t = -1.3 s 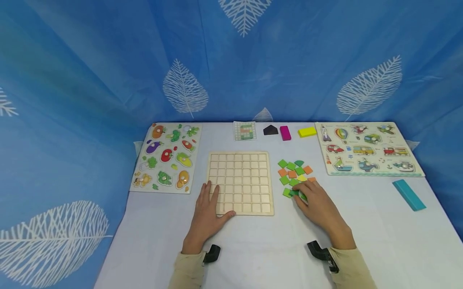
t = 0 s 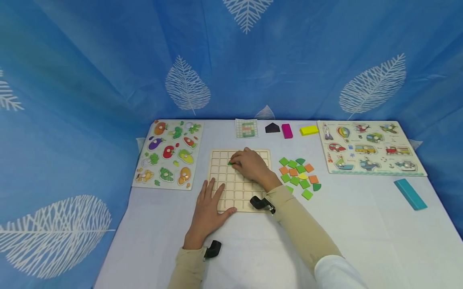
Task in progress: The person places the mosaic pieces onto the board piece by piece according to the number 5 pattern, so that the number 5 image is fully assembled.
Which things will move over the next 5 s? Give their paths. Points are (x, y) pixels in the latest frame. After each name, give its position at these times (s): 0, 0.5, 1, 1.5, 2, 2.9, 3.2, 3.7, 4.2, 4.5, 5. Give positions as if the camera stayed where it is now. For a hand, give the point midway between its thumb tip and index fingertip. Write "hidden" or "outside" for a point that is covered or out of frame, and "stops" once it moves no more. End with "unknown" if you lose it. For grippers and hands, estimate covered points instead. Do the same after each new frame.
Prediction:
orange square tile: (313, 179) (313, 179) (311, 178) (310, 175) (310, 178) (256, 171) (233, 171) stops
right hand: (232, 165) (263, 167) (314, 177) (314, 176) (313, 180) (257, 172) (233, 172) (230, 172) (261, 170) (304, 167) (313, 171)

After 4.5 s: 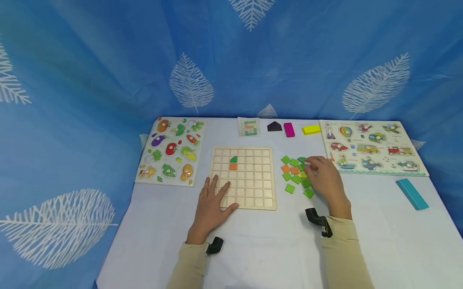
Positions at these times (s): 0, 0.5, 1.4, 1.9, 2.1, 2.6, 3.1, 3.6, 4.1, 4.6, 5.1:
orange square tile: (314, 167) (314, 170) (248, 173) (232, 175) stops
orange square tile: (285, 169) (285, 169) (285, 169) (285, 169) (285, 169) (285, 169) (285, 169) (286, 169) (286, 168) (264, 170) (242, 176)
right hand: (306, 165) (315, 170) (249, 175) (231, 178) (232, 178) (258, 175) (288, 172) (287, 169) (289, 167) (265, 171) (241, 177)

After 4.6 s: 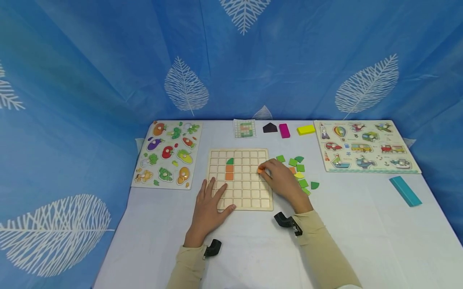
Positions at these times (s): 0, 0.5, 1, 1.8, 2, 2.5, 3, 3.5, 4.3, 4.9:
orange square tile: (260, 171) (238, 177) stops
orange square tile: (292, 170) (292, 170) (292, 170) (292, 170) (290, 170) (286, 169) (286, 169) (282, 170) (246, 177) (246, 177)
right hand: (261, 172) (237, 178) (238, 179) (287, 170) (293, 172) (289, 170) (288, 171) (282, 171) (246, 178) (248, 180)

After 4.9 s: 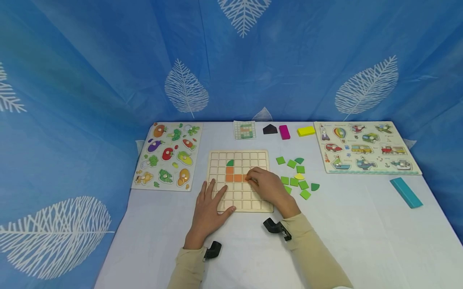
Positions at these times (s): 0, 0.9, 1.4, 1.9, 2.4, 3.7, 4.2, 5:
light green square tile: (285, 181) (285, 181) (284, 176) (283, 176) (261, 169) (237, 163) stops
right hand: (248, 182) (286, 180) (287, 178) (286, 178) (263, 170) (239, 165) (255, 165) (283, 164)

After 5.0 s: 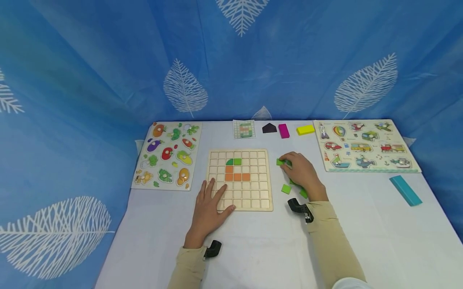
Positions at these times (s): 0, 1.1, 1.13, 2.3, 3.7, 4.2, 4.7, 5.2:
light green square tile: (280, 162) (249, 163) stops
light green square tile: (291, 162) (291, 162) (291, 162) (291, 162) (280, 167) (255, 162) stops
right hand: (283, 163) (251, 164) (250, 163) (257, 164) (282, 168) (257, 163) (255, 163) (260, 164)

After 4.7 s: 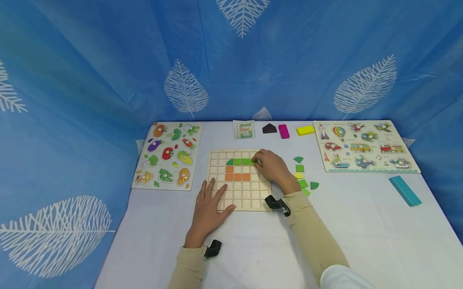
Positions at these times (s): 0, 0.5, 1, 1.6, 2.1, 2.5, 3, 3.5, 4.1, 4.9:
yellow quarter-circle tile: (299, 175) (299, 175) (298, 174) (287, 170) (286, 167) (286, 169) (272, 172) (255, 178) stops
right hand: (255, 164) (260, 164) (302, 174) (288, 170) (287, 168) (286, 168) (271, 173) (254, 178) (255, 183) (289, 192)

